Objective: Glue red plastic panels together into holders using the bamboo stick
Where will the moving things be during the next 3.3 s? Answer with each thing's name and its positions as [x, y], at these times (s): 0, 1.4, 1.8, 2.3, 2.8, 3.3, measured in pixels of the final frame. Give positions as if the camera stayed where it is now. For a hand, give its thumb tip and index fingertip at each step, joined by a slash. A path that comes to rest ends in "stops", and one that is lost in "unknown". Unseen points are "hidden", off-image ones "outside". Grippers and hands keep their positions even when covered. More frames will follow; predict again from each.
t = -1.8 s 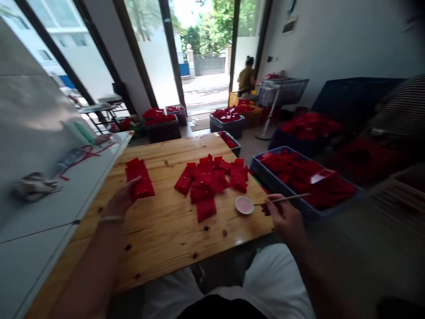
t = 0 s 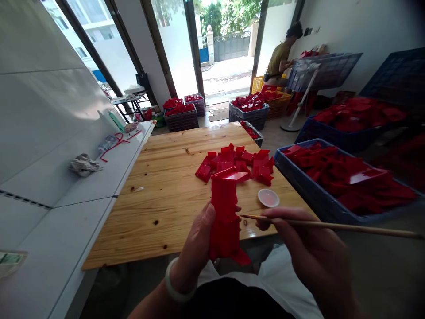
red plastic panel holder: [225, 217] [223, 220] [224, 217] [226, 215] [224, 155] hidden
thin bamboo stick: [322, 225] [293, 209] [285, 203] [289, 208] [323, 213] [310, 217]
left hand: [212, 202]/[234, 205] [209, 201]/[234, 208] [208, 201]/[233, 204] [211, 200]/[233, 206] [226, 142]/[224, 145] [233, 180]/[235, 171]
right hand: [275, 218]/[266, 214] [255, 211]/[249, 212] [253, 207]/[248, 210] [258, 211]/[255, 216] [304, 207]/[293, 203] [305, 206]/[294, 201]

